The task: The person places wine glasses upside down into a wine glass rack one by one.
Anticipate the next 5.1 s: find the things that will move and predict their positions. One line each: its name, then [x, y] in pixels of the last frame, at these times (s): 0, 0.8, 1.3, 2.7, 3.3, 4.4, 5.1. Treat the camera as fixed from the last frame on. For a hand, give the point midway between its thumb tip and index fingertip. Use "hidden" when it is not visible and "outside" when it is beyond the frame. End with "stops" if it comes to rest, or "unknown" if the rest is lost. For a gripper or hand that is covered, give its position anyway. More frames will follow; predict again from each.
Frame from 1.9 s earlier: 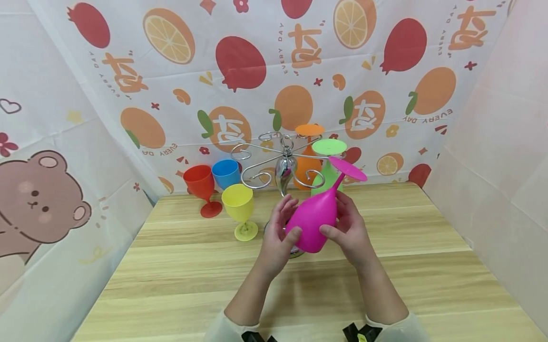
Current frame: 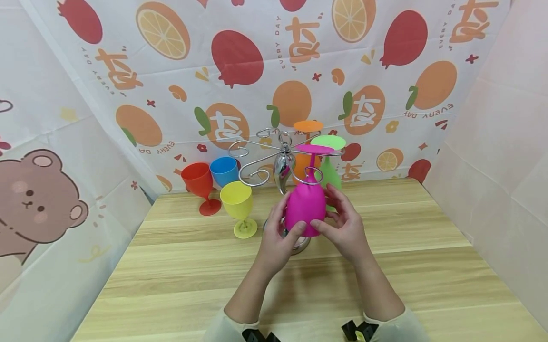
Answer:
right hand: [305, 203] [300, 209] [299, 211] [300, 209] [299, 210] stops

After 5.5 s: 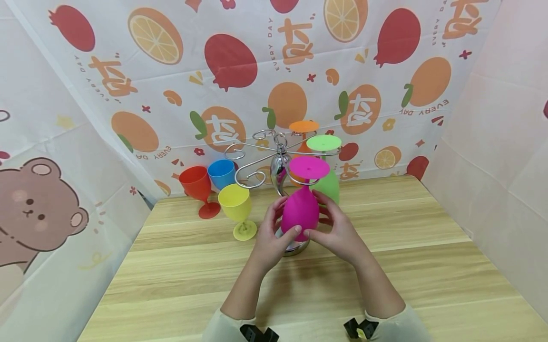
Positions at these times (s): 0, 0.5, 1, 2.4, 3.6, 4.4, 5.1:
pink plastic wine glass: [301, 207] [302, 207] [303, 208] [299, 210] [320, 202] [334, 182] [332, 172]
chrome wine glass rack: [279, 181] [279, 181] [279, 181] [279, 183] [285, 186] [298, 184] [302, 181]
left hand: [280, 212] [274, 206] [261, 197] [277, 198] [281, 200] [288, 200] [290, 198]
right hand: [293, 211] [294, 210] [297, 208] [298, 187] [329, 181] [347, 156] [344, 143]

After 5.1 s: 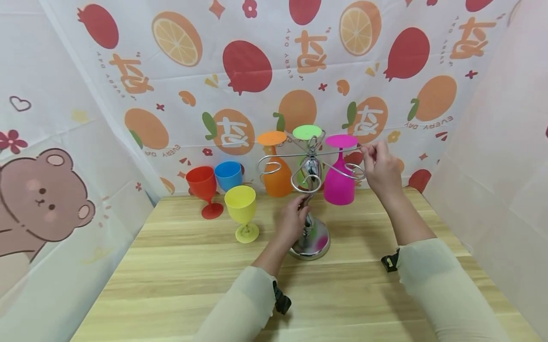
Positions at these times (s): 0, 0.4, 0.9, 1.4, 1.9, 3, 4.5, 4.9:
left hand: [296, 202] [296, 203] [296, 207] [294, 209] [293, 210] [247, 204] [243, 193] [241, 194]
right hand: [353, 151] [364, 151] [329, 194] [292, 197] [290, 200] [289, 203] stops

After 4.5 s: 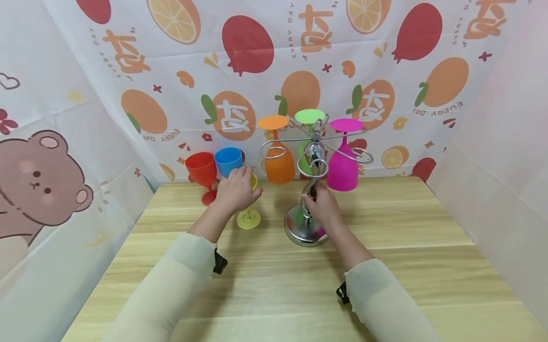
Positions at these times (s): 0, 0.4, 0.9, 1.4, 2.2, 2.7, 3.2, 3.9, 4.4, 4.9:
yellow plastic wine glass: [247, 197] [247, 197] [247, 198] [260, 216] [300, 213] [311, 217] [322, 215] [340, 205] [362, 189] [354, 184]
left hand: [243, 180] [241, 181] [241, 182] [250, 191] [280, 198] [288, 202] [299, 200] [320, 199] [342, 184] [332, 176]
right hand: [291, 193] [291, 193] [291, 193] [293, 196] [291, 221] [297, 222] [309, 218] [328, 207] [354, 194] [348, 191]

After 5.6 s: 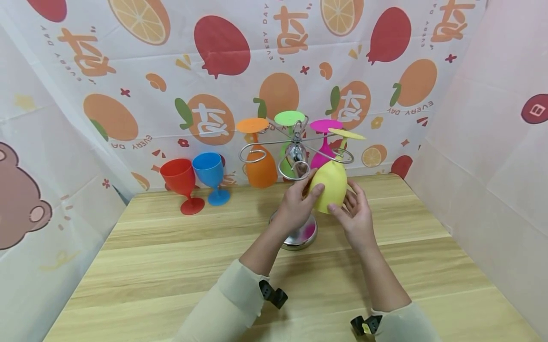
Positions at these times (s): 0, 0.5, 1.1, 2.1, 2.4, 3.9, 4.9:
left hand: [306, 176] [300, 181] [306, 186] [303, 186] [302, 187] [278, 196] [279, 198]

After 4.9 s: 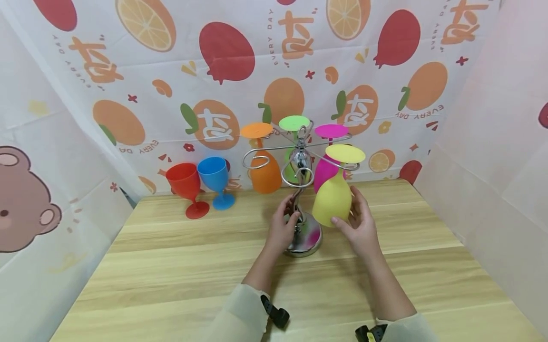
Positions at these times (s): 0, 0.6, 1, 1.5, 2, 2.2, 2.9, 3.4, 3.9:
yellow plastic wine glass: [334, 196] [334, 196] [333, 196] [334, 195] [337, 192] [338, 190] [340, 184] [337, 182] [336, 187]
right hand: [329, 202] [328, 203] [328, 202] [329, 201] [331, 197] [332, 196] [334, 190] [331, 188] [334, 194]

